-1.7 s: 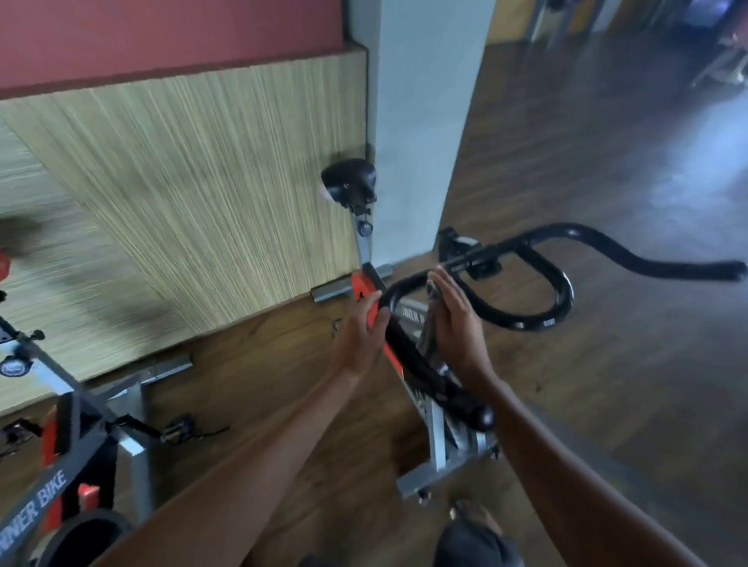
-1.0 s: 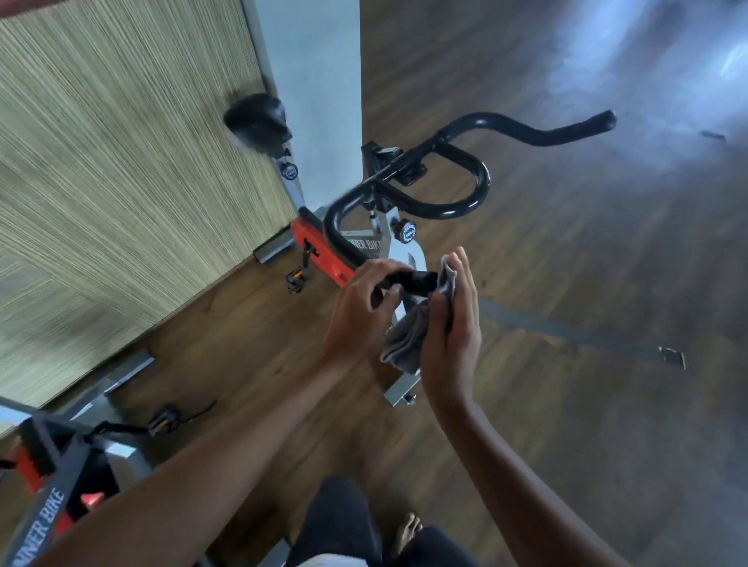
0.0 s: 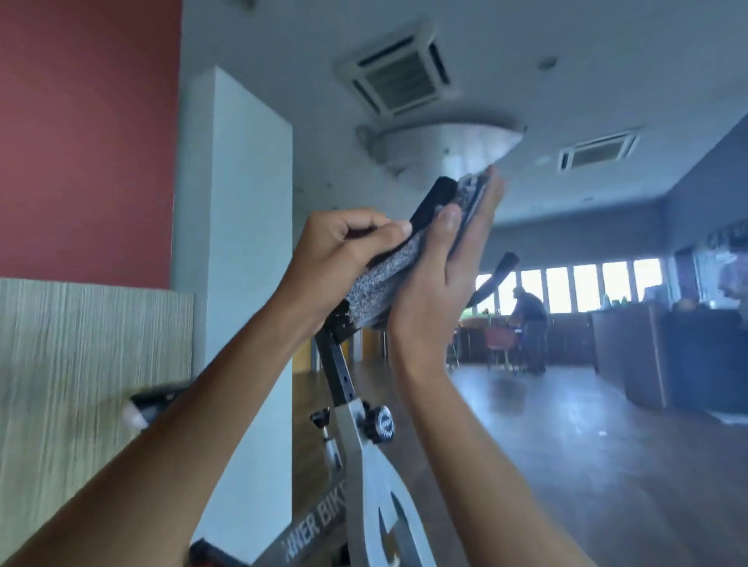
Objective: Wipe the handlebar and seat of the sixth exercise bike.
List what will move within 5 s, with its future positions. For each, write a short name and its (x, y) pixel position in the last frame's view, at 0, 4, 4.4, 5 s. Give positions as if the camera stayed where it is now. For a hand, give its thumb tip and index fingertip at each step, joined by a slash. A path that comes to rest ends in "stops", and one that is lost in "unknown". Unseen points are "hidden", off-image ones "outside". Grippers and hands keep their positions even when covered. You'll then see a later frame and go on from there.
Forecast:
gray cleaning cloth: (403, 260) hidden (349, 407) (577, 208)
left hand: (405, 233)/(410, 246) (281, 287)/(303, 300) (308, 273)/(323, 278) (484, 189)/(485, 206)

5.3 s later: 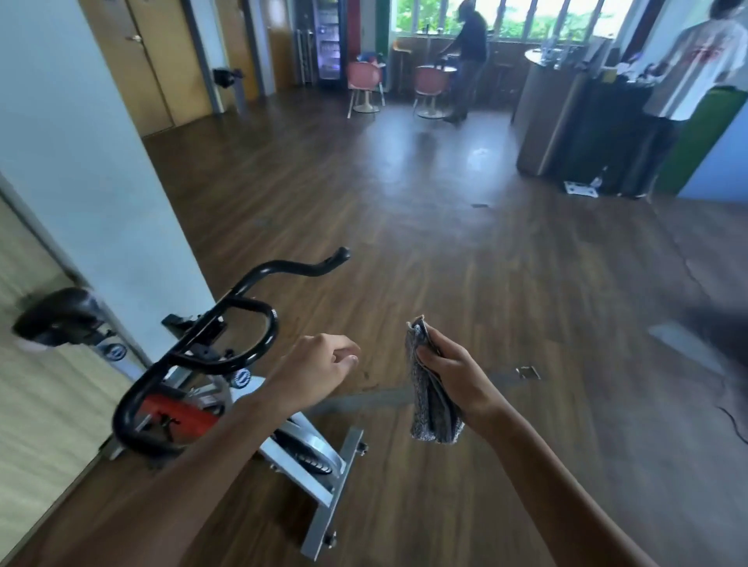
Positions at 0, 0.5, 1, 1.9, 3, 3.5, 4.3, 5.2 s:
gray cleaning cloth: (430, 386) (477, 325) (390, 255) (351, 257) (307, 265) (289, 264) (261, 270) (239, 284)
left hand: (355, 355)/(359, 346) (425, 287)/(428, 284) (343, 232)/(342, 225) (343, 257)/(333, 255) (327, 247)/(312, 244) (318, 269)/(308, 264) (283, 282)/(288, 267) (281, 278)/(286, 264)
right hand: (415, 350)/(401, 329) (465, 292)/(453, 275) (375, 237)/(364, 225) (355, 254)/(333, 250) (309, 265)/(291, 262) (297, 271)/(273, 255) (263, 277)/(254, 264) (238, 279)/(234, 291)

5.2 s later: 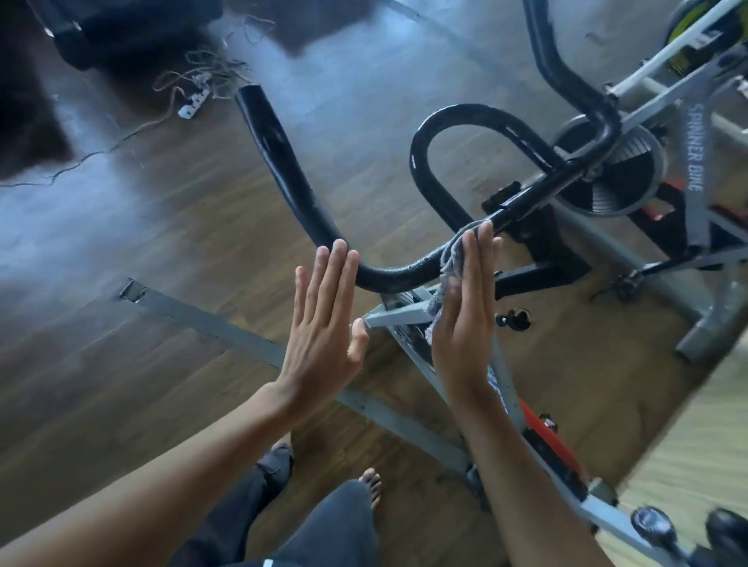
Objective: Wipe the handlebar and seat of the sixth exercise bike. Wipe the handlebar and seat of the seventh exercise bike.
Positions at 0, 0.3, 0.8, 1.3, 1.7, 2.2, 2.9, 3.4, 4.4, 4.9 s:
gray cleaning cloth: (451, 267) (431, 238) (406, 253) (327, 250) (289, 207) (288, 184) (291, 214) (290, 216) (303, 131) (386, 82)
left hand: (355, 319)/(345, 251) (326, 318)/(333, 245) (324, 322)/(334, 247) (245, 183)/(241, 157) (237, 105)/(259, 97) (239, 104)/(265, 94) (237, 106)/(255, 92) (236, 100)/(256, 93) (231, 36)/(252, 28) (358, 5)/(379, 12)
right hand: (451, 274)/(465, 239) (431, 254)/(439, 220) (399, 281)/(405, 245) (348, 278)/(340, 222) (328, 240)/(309, 185) (313, 197)/(297, 121) (317, 250)/(298, 174) (315, 250)/(306, 191) (296, 93)/(329, 52) (390, 58)/(437, 48)

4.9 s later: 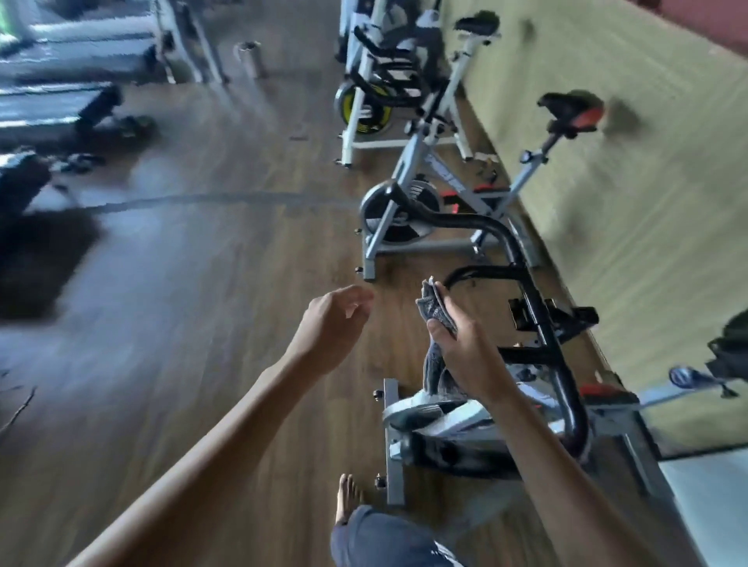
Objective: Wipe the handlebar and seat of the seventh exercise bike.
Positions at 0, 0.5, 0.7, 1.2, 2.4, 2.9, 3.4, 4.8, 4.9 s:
gray cleaning cloth: (434, 327) (510, 357) (561, 366) (574, 390) (570, 445) (538, 471) (479, 456) (442, 428) (443, 435)
left hand: (365, 299)/(378, 290) (487, 292)/(508, 293) (529, 320)/(553, 326) (573, 369)/(605, 373) (534, 445)/(581, 477) (525, 452)/(553, 491) (447, 435)/(491, 484) (490, 395)/(510, 435) (497, 411)/(508, 436)
right hand: (431, 314)/(440, 281) (531, 338)/(569, 321) (563, 382)/(607, 356) (567, 404)/(630, 407) (484, 494)/(487, 474) (430, 442)/(441, 458) (410, 438)/(430, 458) (437, 419)/(463, 454) (434, 423)/(464, 453)

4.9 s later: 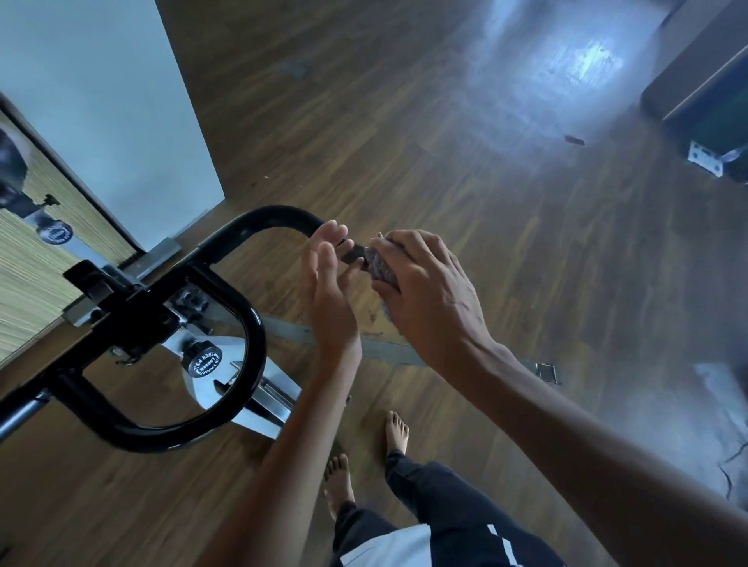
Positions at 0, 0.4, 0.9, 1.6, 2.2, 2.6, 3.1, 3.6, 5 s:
gray cleaning cloth: (381, 269) (350, 285) (250, 381) (243, 351) (446, 318) (431, 287) (411, 274) (397, 271) (328, 248)
left hand: (323, 248)/(337, 227) (265, 248)/(285, 230) (152, 372)/(173, 361) (162, 373)/(173, 354) (401, 251)/(412, 240) (414, 255)/(438, 263) (406, 255)/(409, 275) (408, 256)/(404, 253) (205, 316)/(182, 310)
right hand: (377, 285)/(380, 244) (348, 278)/(331, 240) (225, 361)/(190, 330) (240, 351)/(232, 319) (457, 300)/(448, 261) (430, 289)/(426, 246) (402, 279)/(417, 253) (387, 272)/(417, 266) (326, 246)/(355, 240)

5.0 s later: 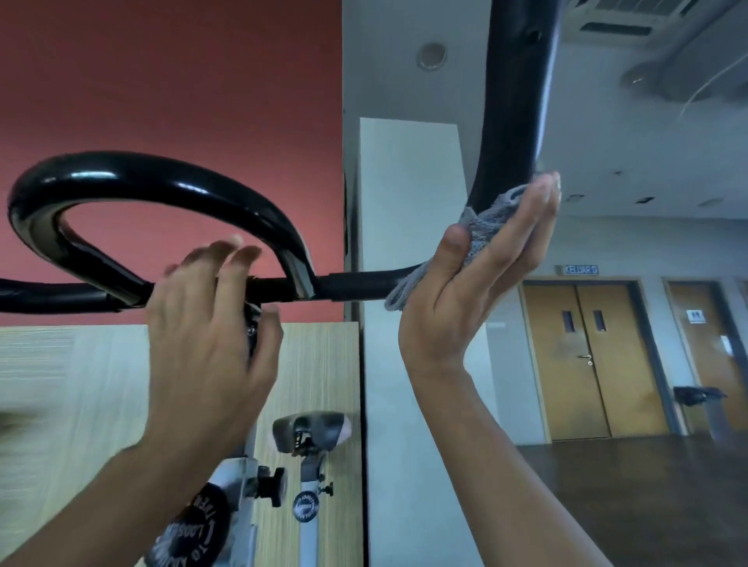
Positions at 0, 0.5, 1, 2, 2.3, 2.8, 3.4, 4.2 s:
gray cleaning cloth: (479, 231) (431, 277) (384, 322) (350, 281) (348, 303) (322, 198) hidden hidden
left hand: (267, 310)/(257, 267) (236, 320)/(256, 284) (230, 317)/(260, 286) (244, 331)/(260, 284) (250, 351)/(255, 289) (112, 315)/(192, 294) unknown

